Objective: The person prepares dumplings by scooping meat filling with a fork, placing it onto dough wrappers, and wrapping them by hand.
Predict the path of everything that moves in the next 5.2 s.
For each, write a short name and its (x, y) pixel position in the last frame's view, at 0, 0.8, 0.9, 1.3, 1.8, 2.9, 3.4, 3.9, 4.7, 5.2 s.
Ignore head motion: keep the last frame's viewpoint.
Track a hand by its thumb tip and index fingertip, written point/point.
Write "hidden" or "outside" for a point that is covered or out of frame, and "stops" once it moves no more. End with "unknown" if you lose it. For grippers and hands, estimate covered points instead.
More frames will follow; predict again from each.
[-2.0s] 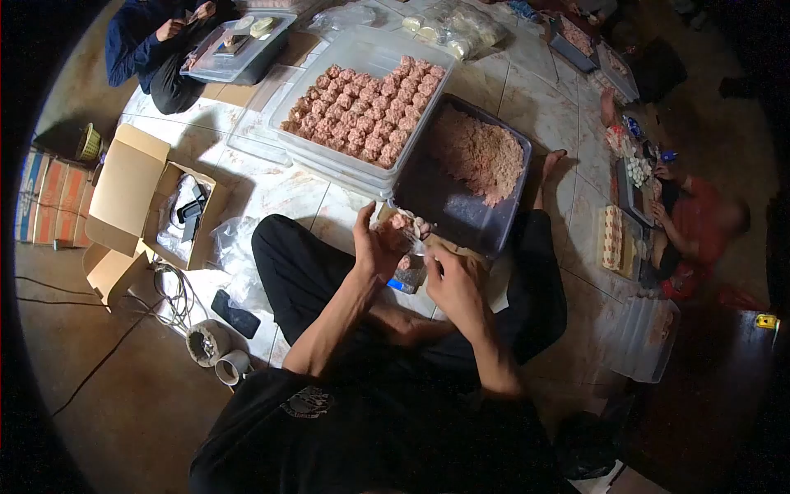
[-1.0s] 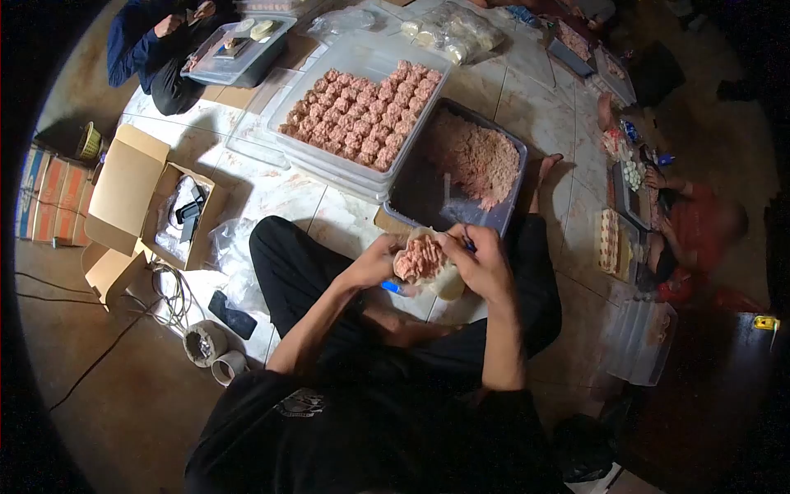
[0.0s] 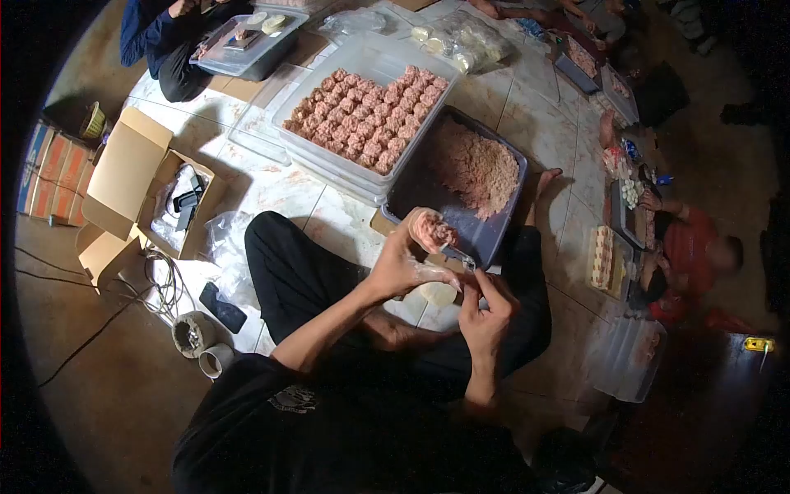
blue-handled metal fork: (463, 258) (463, 275) (481, 264) (441, 279) hidden (440, 266) (428, 263) (417, 261) (451, 220) (451, 220)
meat dumpling in round wrapper: (432, 231) (424, 240) (414, 239) (391, 226) (404, 226) (406, 243) (391, 233) (403, 241) (348, 249) (386, 263)
meat dumpling in round wrapper: (390, 268) (390, 268) (390, 268) (390, 268) (390, 268) (390, 268) (390, 268) (390, 268) (390, 268) (401, 107)
left hand: (458, 274)/(442, 228) (451, 268)/(431, 246) (445, 267)/(424, 244) (428, 245)/(405, 235) (423, 236)/(410, 229) (416, 253)/(405, 247) (414, 249)/(406, 232) (409, 254)/(403, 242) (377, 252)/(359, 259) (390, 269)/(391, 259)
right hand: (469, 284)/(469, 274) (463, 284)/(463, 276) (481, 283)/(482, 275) (449, 289)/(454, 296) (492, 217)/(490, 225) (445, 275)/(454, 288) (474, 237)/(472, 245) (424, 264)/(432, 272) (393, 249)/(403, 230) (402, 114)/(402, 101)

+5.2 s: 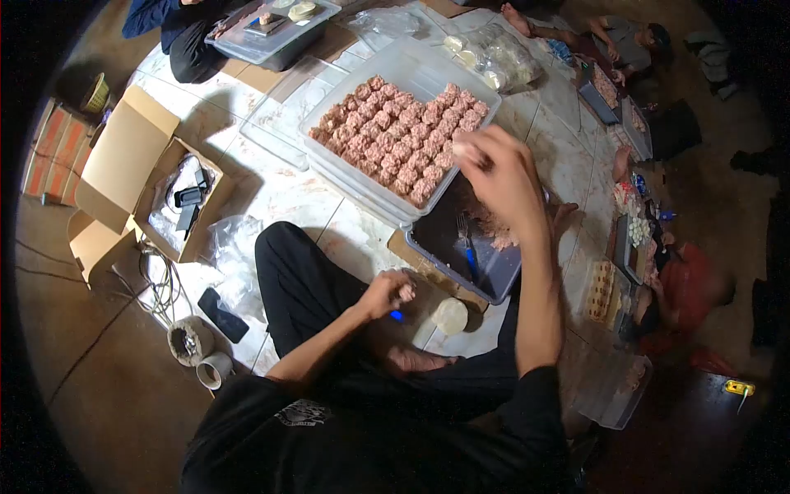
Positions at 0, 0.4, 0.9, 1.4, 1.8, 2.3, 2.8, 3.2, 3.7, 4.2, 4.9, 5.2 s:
blue-handled metal fork: (468, 245) (468, 245) (468, 245) (468, 245) (468, 245) (468, 245) (468, 245) (464, 243) (465, 226) (462, 233) (457, 270) (435, 267)
meat dumpling in round wrapper: (405, 291) (402, 292) (404, 302) (472, 160) (429, 84) (458, 110) stops
meat dumpling in round wrapper: (464, 151) (406, 87) (421, 106) stops
meat dumpling in round wrapper: hidden hidden hidden hidden hidden hidden (452, 313) (426, 316) (397, 280) (400, 288) (421, 252) (406, 254)
left hand: (406, 297)/(409, 287) (404, 274)/(393, 262) (348, 229)/(355, 233) (349, 228)/(356, 231) (352, 225)/(358, 227) (354, 228)/(361, 231) (426, 291)/(429, 298) (438, 290)/(448, 302) (394, 260)/(407, 259) (398, 266)/(410, 269) (437, 246)/(434, 251) (381, 226)/(428, 243)
right hand: (461, 157)/(463, 141) (399, 85)/(414, 86) (395, 307)/(397, 275) (467, 170)/(467, 146) (401, 66)/(420, 76) (489, 174)/(499, 177) (449, 324)/(455, 320) (476, 270)/(484, 265) (491, 238)/(491, 237) (472, 257)/(470, 252) (482, 303)/(479, 291) (456, 300)/(456, 294)

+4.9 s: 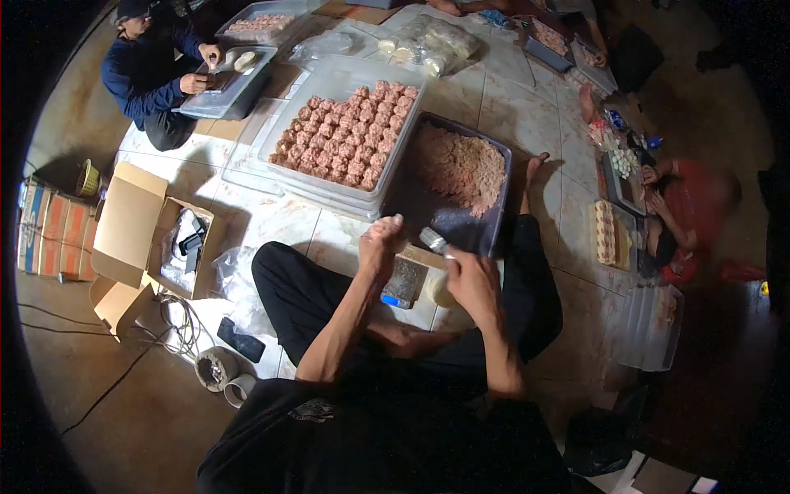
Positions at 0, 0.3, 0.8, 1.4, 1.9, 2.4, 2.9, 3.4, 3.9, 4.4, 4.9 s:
blue-handled metal fork: (438, 245) (416, 247) (405, 248) (427, 208) (446, 270) (443, 257) (450, 287) (458, 256) (490, 227) (426, 256) (424, 259)
meat dumpling in round wrapper: (386, 231) (370, 235) (375, 244) (407, 247) (413, 254) (398, 237) (391, 237) (386, 236) (390, 238) (400, 249) (395, 252)
left hand: (399, 222)/(399, 227) (342, 217)/(388, 220) (342, 219)/(389, 226) (416, 247)/(414, 229) (430, 260)/(418, 249) (424, 261)/(406, 222) (427, 261)/(410, 235) (417, 255)/(396, 241) (411, 250)/(397, 237) (406, 263)/(401, 254) (414, 244)/(404, 225)
right hand: (451, 260)/(446, 250) (422, 262)/(422, 257) (409, 266)/(411, 258) (430, 227)/(434, 233) (444, 275)/(442, 271) (456, 281)/(451, 273) (434, 283)/(427, 270) (454, 272)/(456, 266) (485, 238)/(480, 237) (431, 267)/(438, 272) (427, 275)/(434, 283)

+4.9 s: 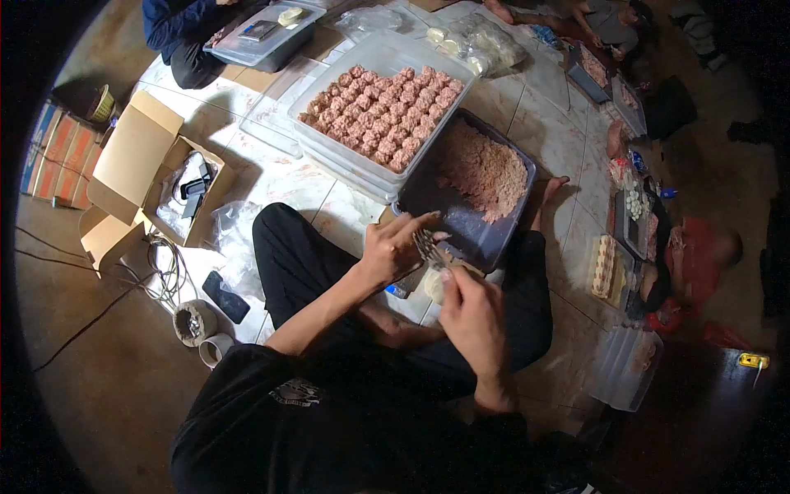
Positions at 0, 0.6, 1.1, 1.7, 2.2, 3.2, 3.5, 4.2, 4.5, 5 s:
blue-handled metal fork: (434, 253) (455, 269) (467, 251) (479, 254) (446, 278) (469, 269) (486, 202) (468, 218) (460, 226) (444, 239)
meat dumpling in round wrapper: (416, 241) (410, 227) (397, 229) (407, 241) (311, 210) (402, 268) stops
meat dumpling in round wrapper: hidden hidden hidden hidden hidden hidden (402, 248) (348, 239) (350, 246) (418, 223)
left hand: (435, 237)/(430, 216) (438, 234)/(416, 233) (427, 242)/(413, 231) (424, 249)/(410, 241) (358, 202)/(345, 216) (399, 245)/(404, 249) (399, 227)/(411, 230) (341, 223)/(354, 218) (340, 226)/(357, 220) (423, 228)/(422, 216)
right hand: (448, 271)/(451, 280) (473, 277)/(476, 286) (482, 239)/(485, 248) (475, 270)/(473, 272) (439, 297)/(451, 294) (466, 288)/(469, 286) (493, 223)/(492, 218) (476, 199)/(478, 204) (472, 202)/(471, 204) (453, 246)/(453, 255)

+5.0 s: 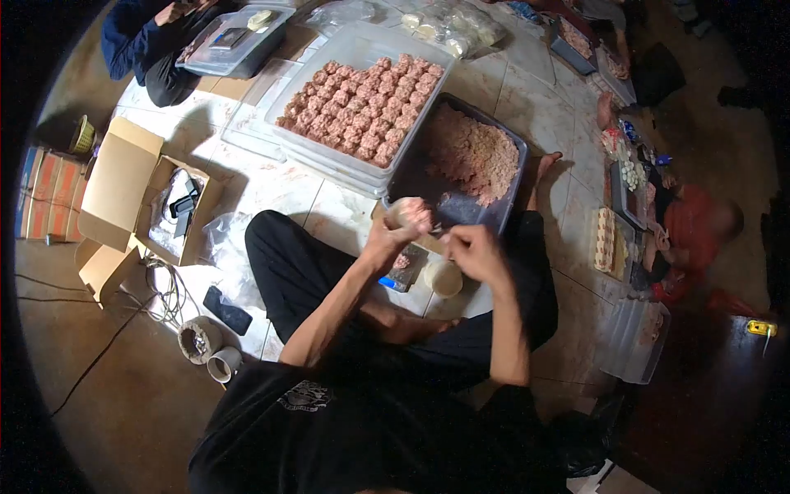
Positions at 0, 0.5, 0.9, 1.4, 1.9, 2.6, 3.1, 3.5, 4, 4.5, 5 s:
blue-handled metal fork: (438, 231) (421, 233) (457, 206) (434, 189) (419, 237) (415, 256) (440, 205) (447, 261) (457, 256) (465, 262) (476, 253)
meat dumpling in round wrapper: (410, 216) (393, 211) (367, 216) (364, 213) (382, 218) (385, 249) (406, 241) (415, 238) (415, 221) (402, 240) (407, 228)
left hand: (415, 222)/(413, 209) (359, 182)/(402, 198) (351, 198)/(372, 207) (347, 195)/(377, 196) (351, 196)/(394, 202) (369, 196)/(409, 236) (418, 248)/(414, 215) (432, 248)/(424, 228) (445, 252)/(423, 206) (439, 257)/(418, 232) (439, 254)/(417, 239)
right hand: (448, 237)/(449, 246) (433, 243)/(434, 239) (462, 222)/(465, 216) (441, 200)/(443, 198) (426, 247)/(427, 244) (429, 251)/(431, 245) (438, 230)/(439, 233) (441, 255)/(439, 254) (460, 268)/(459, 261) (465, 275)/(464, 271) (479, 275)/(479, 275)

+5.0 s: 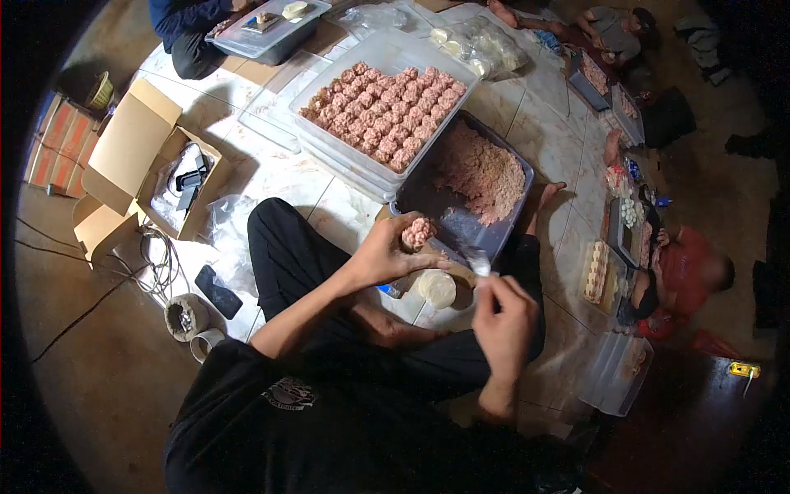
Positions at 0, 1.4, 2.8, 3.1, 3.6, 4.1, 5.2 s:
blue-handled metal fork: (479, 264) (442, 266) hidden (451, 220) stops
meat dumpling in round wrapper: hidden hidden (444, 214) (420, 75) (416, 67) stops
meat dumpling in round wrapper: (417, 232) (428, 248) (365, 242) (389, 242) (395, 262) (395, 262) (384, 222)
left hand: (444, 262)/(424, 244) (429, 261)/(429, 242) (391, 255)/(379, 244) (394, 274)/(399, 245) (366, 216)/(362, 224) (355, 216)/(356, 222) (407, 230)/(387, 228)
right hand: (481, 286)/(480, 286) (464, 279)/(464, 278) (429, 221)/(427, 204) (420, 78)/(419, 70) (405, 48)/(405, 45) (430, 238)/(432, 228) (444, 225)/(449, 221)

